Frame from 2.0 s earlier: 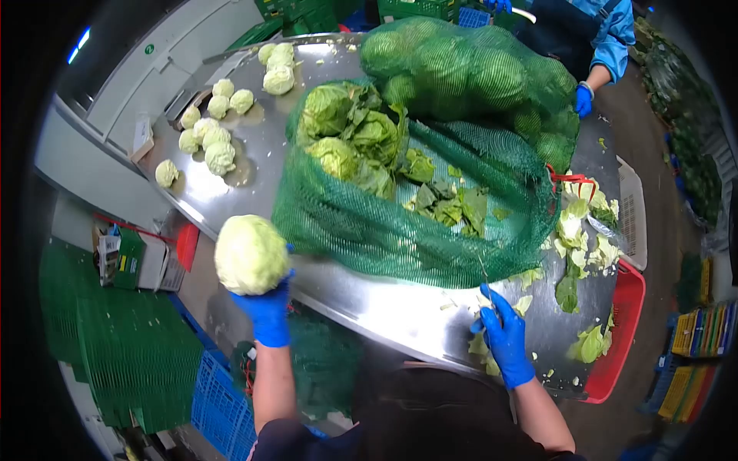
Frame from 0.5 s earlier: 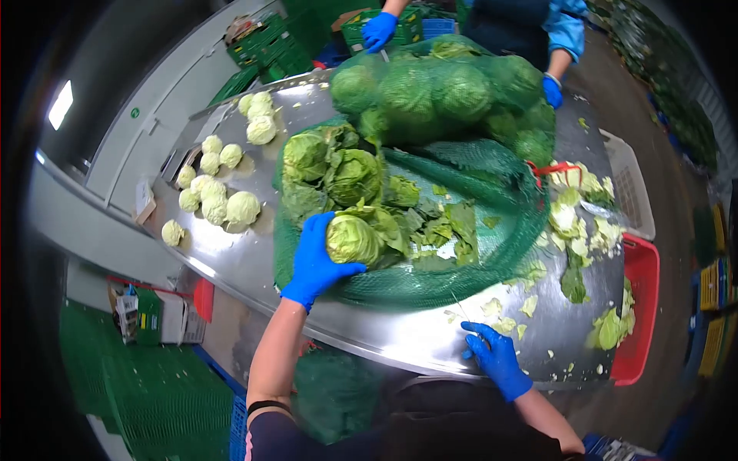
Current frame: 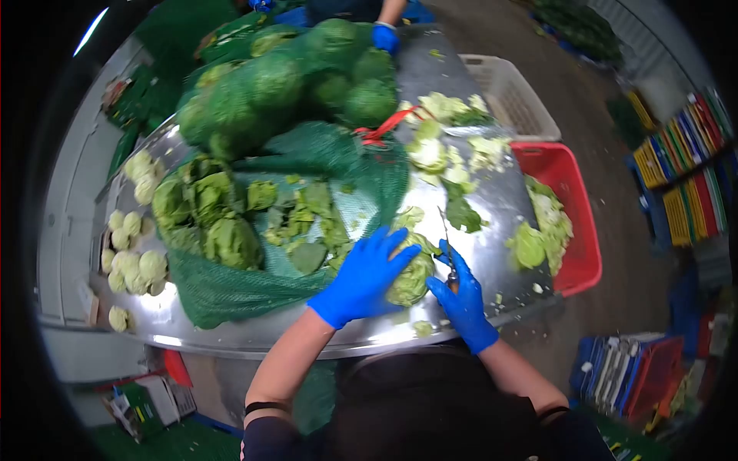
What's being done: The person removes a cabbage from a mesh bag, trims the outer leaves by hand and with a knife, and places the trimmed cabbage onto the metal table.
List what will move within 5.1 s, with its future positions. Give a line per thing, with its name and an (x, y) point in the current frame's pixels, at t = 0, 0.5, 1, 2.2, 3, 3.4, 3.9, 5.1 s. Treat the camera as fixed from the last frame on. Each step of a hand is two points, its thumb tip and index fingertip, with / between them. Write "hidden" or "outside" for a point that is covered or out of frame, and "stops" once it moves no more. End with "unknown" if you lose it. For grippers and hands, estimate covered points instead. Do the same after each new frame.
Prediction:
round green cabbage: (404, 274) (459, 250) (463, 236) (450, 269) (461, 242) (463, 247) (459, 258) (466, 255)
knife: (447, 245) (487, 267) (481, 258) hidden (480, 221) (479, 228) (479, 237) (469, 225)
left hand: (402, 298)/(414, 242) (457, 278)/(440, 216) (465, 259)/(448, 205) (453, 300)/(413, 249) (475, 268)/(438, 220) (474, 275)/(438, 226) (450, 297)/(445, 235) (456, 287)/(449, 230)
right hand: (428, 280)/(446, 246) (491, 272)/(494, 264) (480, 264)/(484, 263) (468, 268)/(471, 246) (485, 243)/(499, 218) (490, 215)/(483, 228) (468, 254)/(471, 224) (478, 245)/(478, 223)

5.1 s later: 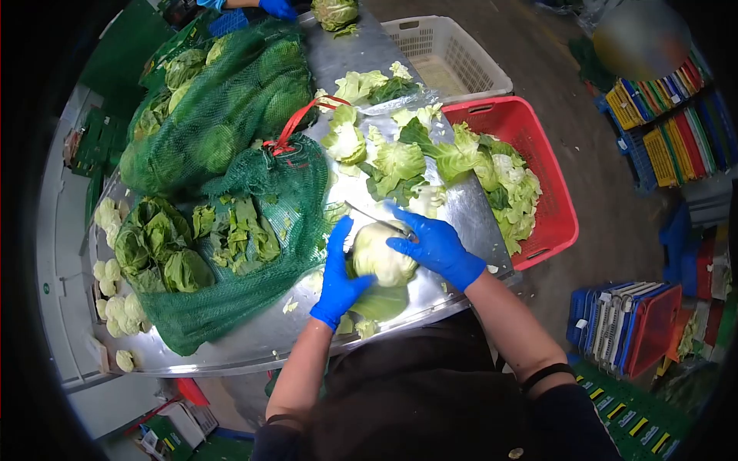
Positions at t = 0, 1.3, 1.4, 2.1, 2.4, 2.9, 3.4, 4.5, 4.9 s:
round green cabbage: (383, 255) (383, 254) (385, 255) (377, 261) (368, 255) (359, 251) (363, 267) (349, 265) (345, 261)
knife: (381, 221) (384, 212) (386, 214) (400, 234) (406, 242) (386, 237) hidden hidden (393, 217)
left hand: (382, 288)/(360, 230) (384, 290)/(354, 232) (387, 289)/(359, 231) (393, 291)/(349, 231) (386, 283)/(340, 231) (373, 265)/(334, 230) (331, 273)/(338, 244) (299, 263)/(337, 237) (287, 286)/(315, 246)
right hand: (390, 244)/(394, 215) (398, 237)/(407, 197) (393, 244)/(397, 210) (371, 242)/(375, 224) (390, 255)/(398, 226) (387, 267)/(380, 233) (412, 245)/(427, 193) (397, 226)/(396, 208) (394, 270)/(387, 224)

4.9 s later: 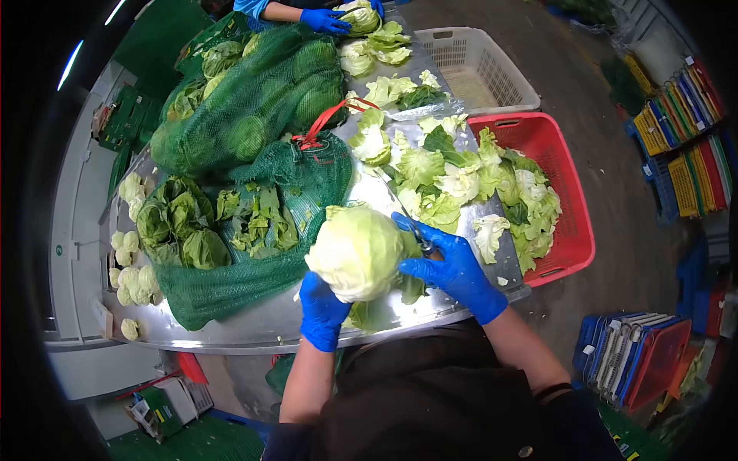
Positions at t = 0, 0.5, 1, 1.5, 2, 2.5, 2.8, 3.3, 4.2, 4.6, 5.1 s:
round green cabbage: (356, 252) (352, 268) (379, 263) (416, 259) (423, 247) (417, 265) (403, 247) (383, 252) (404, 246) (396, 248) (430, 239)
knife: (406, 216) (431, 210) (455, 205) (447, 252) (420, 248) (414, 231) (411, 220) (488, 210) (396, 254) (458, 199) (446, 226)
left hand: (299, 269)/(330, 237) (309, 292)/(328, 235) (346, 278)/(360, 245) (433, 287)/(390, 243) (441, 269)/(392, 227) (426, 291)/(384, 240) (417, 273)/(363, 227) (345, 254)/(362, 241) (364, 245)/(389, 240) (340, 256)/(368, 232) (398, 262)/(383, 224)
right hand: (401, 265)/(400, 222) (462, 231)/(468, 216) (428, 248)/(434, 242) (428, 269)/(438, 232) (434, 264)/(444, 228) (457, 215)/(462, 216) (415, 253)/(437, 226) (478, 229)/(482, 208) (418, 270)/(410, 250) (452, 236)/(445, 222) (433, 271)/(439, 221)

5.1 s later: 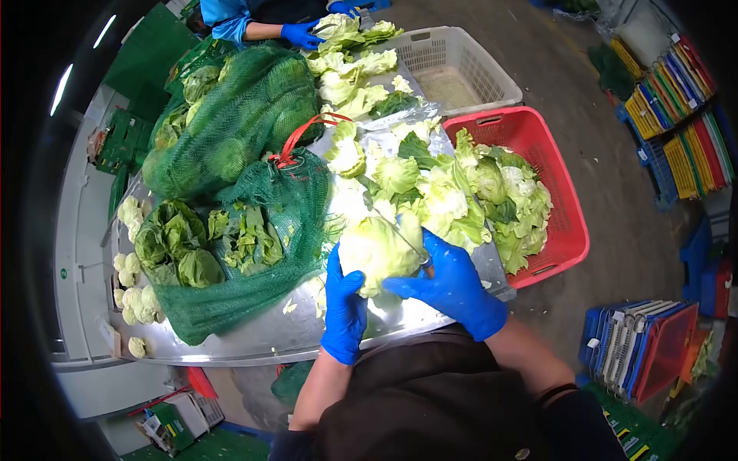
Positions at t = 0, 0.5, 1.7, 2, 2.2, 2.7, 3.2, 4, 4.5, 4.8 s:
round green cabbage: (378, 254) (380, 270) (253, 332) (195, 370) (163, 349) (164, 307) (143, 311) stops
leafy green cabbage: (198, 269) (198, 269) (198, 269) (198, 269) (198, 269) (198, 269) (198, 269) (197, 271) (234, 247) (344, 276)
knife: (404, 237) (418, 234) (327, 299) hidden hidden hidden hidden (205, 246) (265, 240) (382, 277)
left hand: (359, 276)/(349, 238) (372, 290)/(354, 245) (219, 337)/(224, 313) (172, 382)/(172, 355) (145, 366)/(146, 344) (140, 314)/(143, 298) (143, 256)/(146, 251) (197, 271)/(190, 272) (233, 281)/(207, 258) (335, 292)/(312, 257)
right hand: (391, 284)/(399, 233) (424, 275)/(422, 238) (334, 310)/(338, 311) (432, 207)/(432, 208) (369, 228)/(370, 221) (361, 250)/(360, 243) (261, 251)/(263, 242) (202, 276)/(212, 254) (242, 276)/(262, 238) (357, 303)/(367, 293)

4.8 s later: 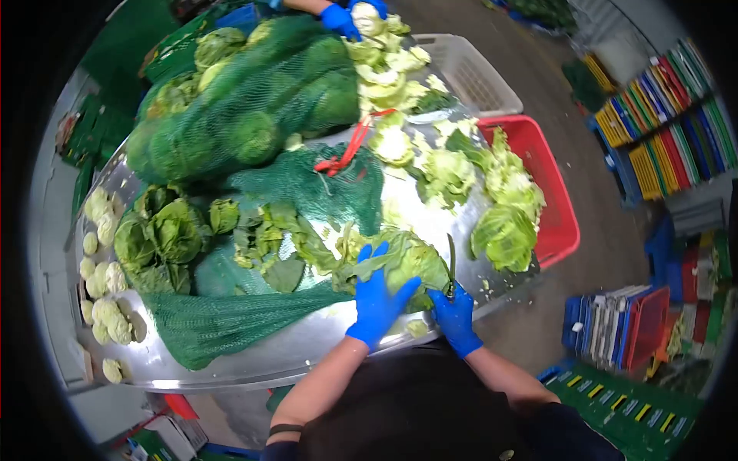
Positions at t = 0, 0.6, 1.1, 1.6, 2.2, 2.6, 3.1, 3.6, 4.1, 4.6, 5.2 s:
leafy green cabbage: (411, 267) (407, 277) (403, 274) (421, 281) (415, 268) (455, 239) (431, 243) (425, 246) (425, 244) (442, 242) (432, 244)
knife: (451, 265) (451, 287) (435, 278) (447, 270) (502, 200) (463, 224) (458, 235) (420, 218) (437, 208) (452, 200) (458, 237)
left hand: (414, 283)/(383, 247) (408, 297)/(385, 247) (412, 295)/(380, 245) (432, 308)/(392, 248) (405, 292)/(384, 270) (391, 279)/(364, 268) (451, 266)/(400, 221) (441, 274)/(392, 223) (429, 274)/(391, 216) (451, 276)/(417, 221) (446, 264)/(403, 225)
right hand: (428, 294)/(432, 283) (449, 293)/(450, 288) (438, 285)/(440, 280) (448, 280)/(442, 265) (500, 218)/(503, 219) (467, 249)/(475, 207) (445, 249)/(456, 258) (431, 234)/(433, 219) (438, 248)/(440, 211) (450, 206)/(457, 206) (442, 245)/(447, 233)

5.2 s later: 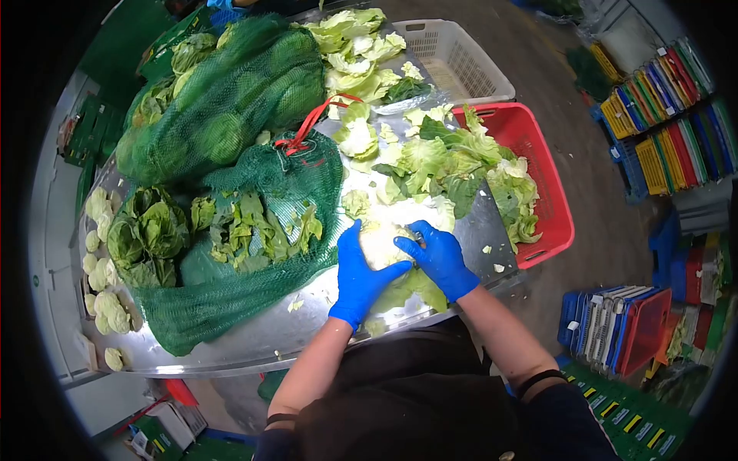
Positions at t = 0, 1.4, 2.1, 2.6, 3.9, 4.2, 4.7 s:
leafy green cabbage: (386, 243) (366, 280) (367, 266) (369, 251) (357, 266) (347, 263) (362, 243)
knife: (415, 236) hidden (407, 211) (361, 236) (384, 226) (421, 197) (417, 215)
left hand: (400, 264)/(354, 223) (376, 317)/(339, 253) (388, 293)/(336, 247) (393, 267)/(333, 227) (375, 283)/(323, 246) (329, 294)/(317, 242) (358, 292)/(324, 229)
right hand: (394, 245)/(406, 231) (426, 221)/(436, 212) (408, 235)/(419, 212) (380, 251)/(382, 214) (389, 256)/(398, 213) (429, 224)/(440, 207) (392, 267)/(390, 214)

